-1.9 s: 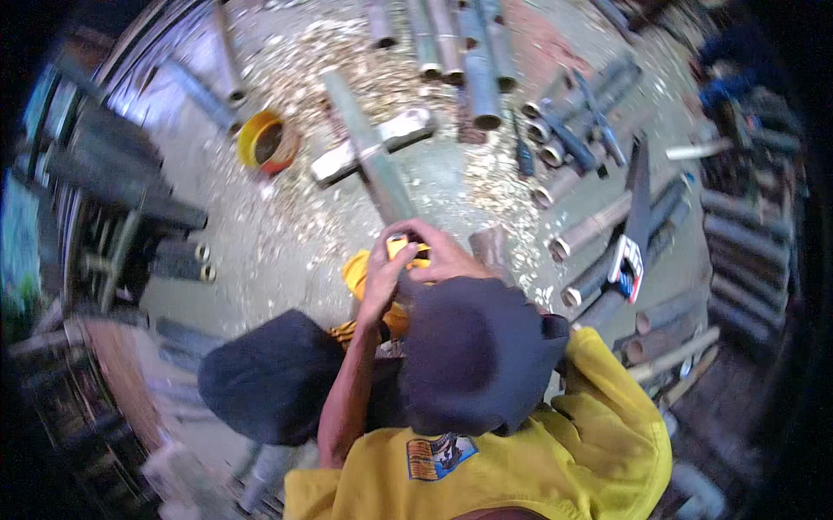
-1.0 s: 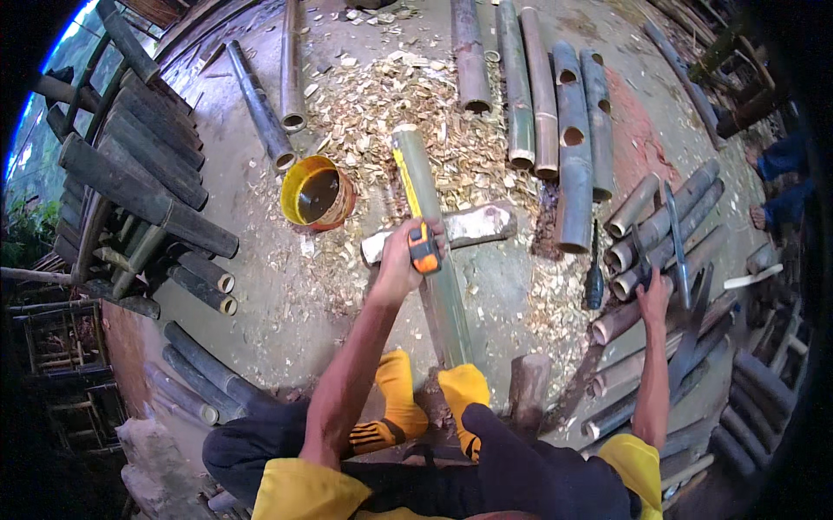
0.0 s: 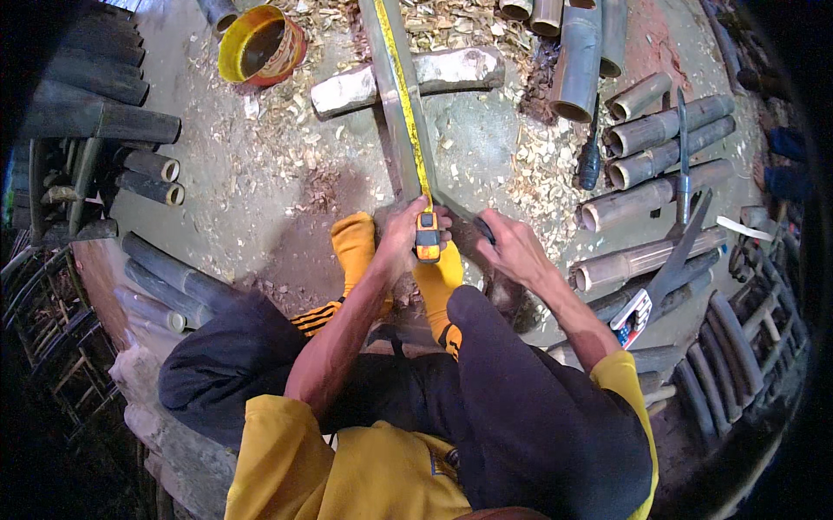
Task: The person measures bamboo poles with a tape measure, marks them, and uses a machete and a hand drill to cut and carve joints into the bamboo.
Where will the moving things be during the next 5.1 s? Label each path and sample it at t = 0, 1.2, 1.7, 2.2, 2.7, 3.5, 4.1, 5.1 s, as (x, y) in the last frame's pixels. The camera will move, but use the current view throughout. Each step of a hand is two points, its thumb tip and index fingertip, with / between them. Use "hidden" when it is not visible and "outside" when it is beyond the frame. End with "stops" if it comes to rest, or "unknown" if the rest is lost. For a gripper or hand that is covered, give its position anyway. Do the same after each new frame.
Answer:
orange and black tape measure: (427, 237) (425, 241) (440, 242) (300, 219) (295, 220) (287, 223) stops
short curved knife with black handle: (471, 220) (445, 190) (609, 186) (642, 176) (642, 184) (643, 197) stops
short bamboo tube: (639, 96) (639, 96) (639, 96) (639, 96) (648, 93) (448, 201) (297, 175) (340, 179)
long machete with blue collar: (682, 159) (682, 159) (682, 159) (682, 159) (682, 159) (682, 159) (682, 142) (520, 167)
left hand: (422, 197)/(440, 212) (427, 199)/(445, 217) (431, 205)/(449, 202) (286, 191)/(291, 189) (282, 192)/(267, 174) (478, 181)/(461, 147) (301, 140)/(268, 126) (355, 163)/(317, 147)
right hand: (482, 240)/(484, 221) (477, 213)/(473, 188) (591, 205)/(613, 185) (626, 188)/(645, 174) (624, 103)/(621, 97) (434, 281)/(452, 217) (674, 192)/(693, 186) (494, 235)/(508, 222)

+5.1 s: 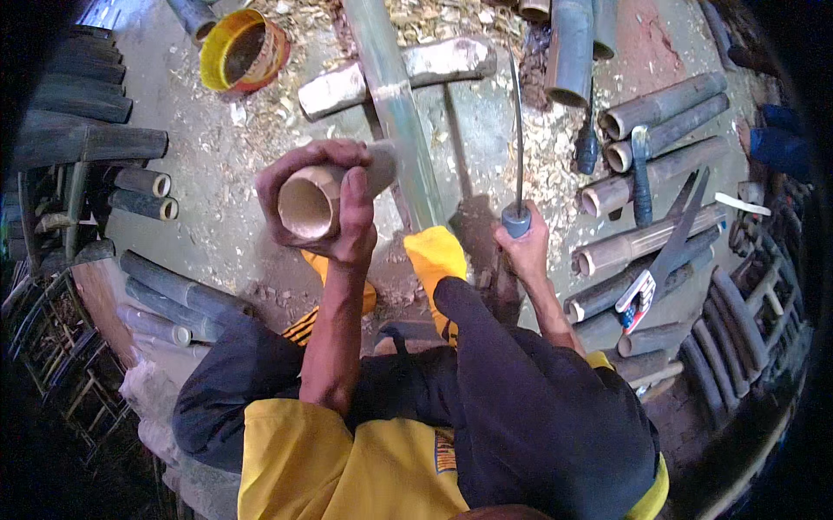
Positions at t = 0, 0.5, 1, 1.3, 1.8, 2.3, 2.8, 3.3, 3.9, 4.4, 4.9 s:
long green bamboo pole: (394, 101) (394, 101) (394, 101) (394, 101) (394, 101) (394, 101) (394, 101) (394, 101) (394, 101) (394, 82) (396, 111)
short bamboo tube: (336, 188) (365, 186) (371, 200) (342, 171) (346, 173) (358, 193) (364, 191) (318, 153) (307, 132) (329, 179) (329, 179)
long machete with blue collar: (518, 156) (533, 169) (529, 143) (537, 138) (495, 120) (507, 101) (492, 110) (495, 101) (486, 96) (493, 108) (493, 108)
left hand: (350, 168)/(308, 155) (374, 168)/(329, 152) (366, 187)/(324, 169) (298, 155)/(285, 136) (325, 154)/(297, 134) (381, 189)/(345, 177) (393, 196)/(359, 178) (308, 115)/(293, 110) (325, 131)/(296, 107) (444, 195)/(432, 182) (415, 144)/(412, 139)
right hand: (496, 226)/(509, 213) (515, 237)/(528, 225) (520, 217)/(536, 200) (526, 214)/(541, 197) (505, 199)/(522, 184) (521, 178)/(538, 162) (504, 176)/(524, 170) (515, 166)/(536, 151) (502, 162)/(522, 139) (527, 242)/(540, 223) (550, 201)/(557, 185)

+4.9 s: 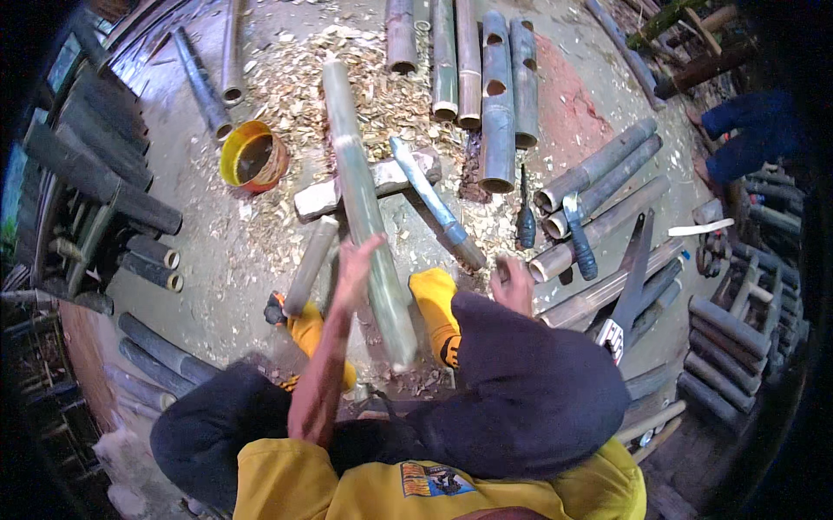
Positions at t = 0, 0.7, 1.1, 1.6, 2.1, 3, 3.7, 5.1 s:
orange and black tape measure: (275, 308) (275, 308) (275, 308) (275, 308) (275, 308) (275, 308) (275, 308) (358, 288)
long green bamboo pole: (362, 208) (399, 123) (565, 126) (549, 116) stops
long brown bamboo pole: (467, 61) (467, 61) (467, 61) (478, 64) (457, 73) (351, 142) (381, 196) (370, 209)
left hand: (380, 239)/(379, 237) (407, 135)/(389, 107) (390, 203)/(386, 191) (374, 241)/(374, 228) (360, 200)/(367, 200) (203, 175)/(195, 130) (348, 249)/(359, 231) (363, 313)/(349, 256)
right hand: (496, 274)/(498, 259) (404, 198)/(412, 164) (547, 159)/(565, 160) (459, 131)/(460, 113) (443, 131)/(444, 111) (442, 173)/(447, 126) (375, 244)/(407, 209) (368, 275)/(362, 252)

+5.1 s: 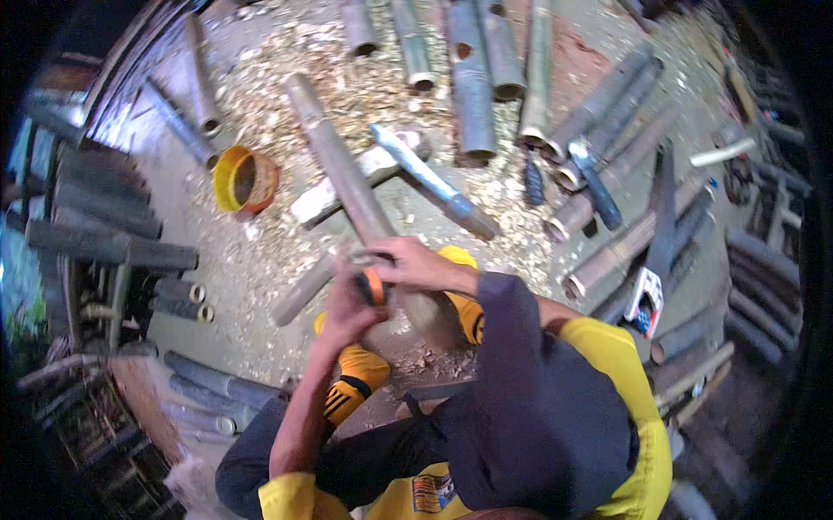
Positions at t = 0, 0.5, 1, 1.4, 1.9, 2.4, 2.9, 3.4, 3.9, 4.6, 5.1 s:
orange and black tape measure: (371, 286) (368, 321) (339, 323) (364, 299) (361, 226) (339, 189) stops
short curved knife with black handle: (596, 186) (596, 186) (592, 165) (598, 171) (525, 193) (392, 239) (392, 232) (391, 229) (390, 227) (392, 228) (500, 183)
left hand: (379, 311)/(352, 257) (385, 311)/(377, 310) (356, 321)/(337, 312) (369, 301)/(359, 288) (359, 240)/(358, 215) (348, 194)/(353, 163) (349, 192)/(349, 167) (351, 189)/(359, 161) (351, 185)/(356, 161) (351, 189)/(347, 166) (345, 183)/(346, 163)
right hand: (373, 275)/(364, 251) (535, 226)/(532, 215) (591, 180)/(599, 160) (591, 182)/(603, 165) (523, 194)/(523, 190) (400, 245)/(404, 236) (399, 238)/(404, 228) (399, 233)/(403, 225) (395, 234)/(399, 223) (394, 234)/(399, 224) (496, 180)/(501, 169)

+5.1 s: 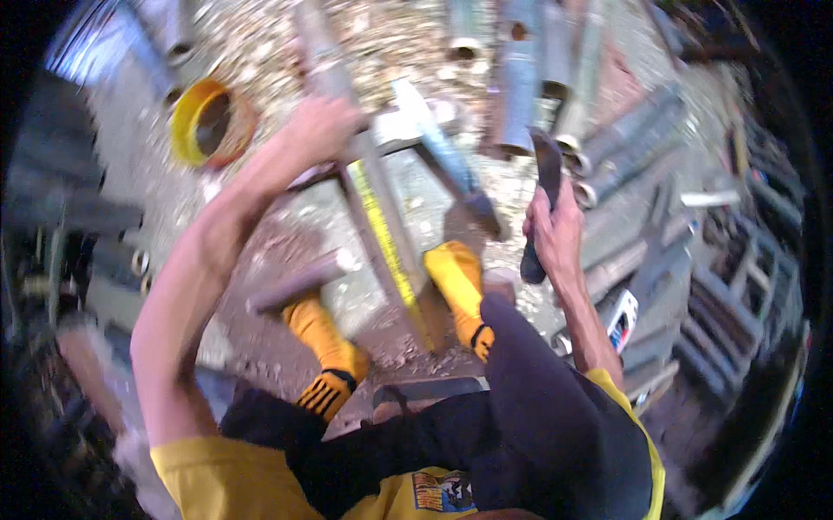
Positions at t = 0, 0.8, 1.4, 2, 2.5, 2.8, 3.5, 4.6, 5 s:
orange and black tape measure: (348, 152) (216, 358) hidden hidden (223, 313) stops
short curved knife with black handle: (544, 195) (601, 188) (625, 185) stops
short bamboo tube: (302, 281) (302, 281) (295, 287) (237, 282) (63, 371) hidden (222, 479) (337, 197) (336, 189)
long machete with blue collar: (446, 156) (446, 156) (449, 162) (448, 162) (474, 154) (562, 181) (505, 200) (410, 121) (409, 125)
left hand: (350, 150)/(355, 125) (217, 330)/(211, 321) (253, 302)/(236, 283) (227, 336)/(215, 303) (45, 347)/(26, 298) unknown
right hand: (537, 188)/(541, 176) (612, 180)/(620, 163) (493, 222)/(493, 197) (528, 220)/(536, 195) (480, 214)/(493, 189) (520, 281)/(533, 263) (480, 282)/(499, 262) (391, 213)/(402, 190) (389, 213)/(401, 193)

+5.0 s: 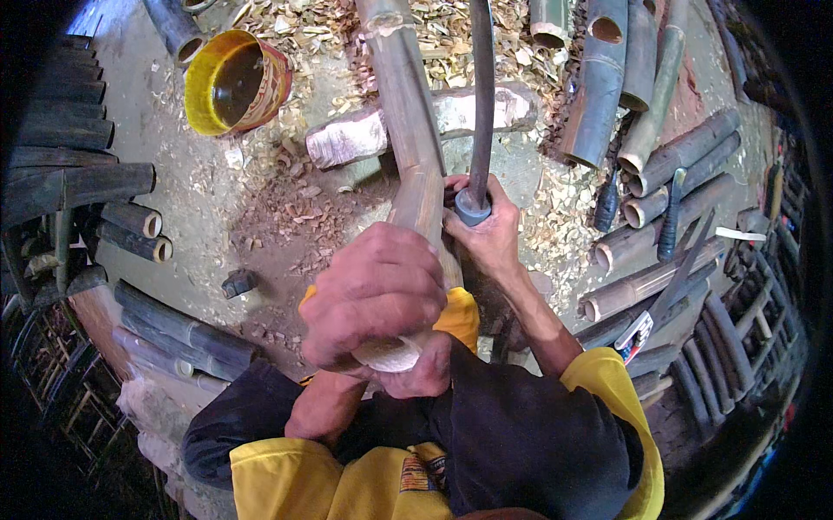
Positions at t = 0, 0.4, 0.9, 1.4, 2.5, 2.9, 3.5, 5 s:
short bamboo tube: (414, 224) (415, 224) (419, 222) (422, 216) (176, 142) stops
long machete with blue collar: (483, 117) (481, 118) (553, 159) (558, 175) (332, 197) (198, 176) (187, 130) (340, 160)
thick wooden club mallet: (523, 318) (523, 318) (523, 318) (523, 318) (523, 318) (526, 270) (562, 281) (484, 158)
left hand: (449, 342)/(419, 309) (452, 341)/(418, 301) (456, 306)/(431, 286) (454, 317)/(427, 291) (413, 263)/(381, 242) (214, 241)/(191, 233) (173, 227)/(157, 196) (302, 174)/(286, 171)
right hand: (442, 209)/(458, 188) (444, 206)/(458, 186) (597, 204)/(602, 181) (633, 195)/(631, 175) (527, 311)/(567, 277) (514, 327)/(544, 300) (533, 323)/(576, 268) (480, 198)/(473, 66)

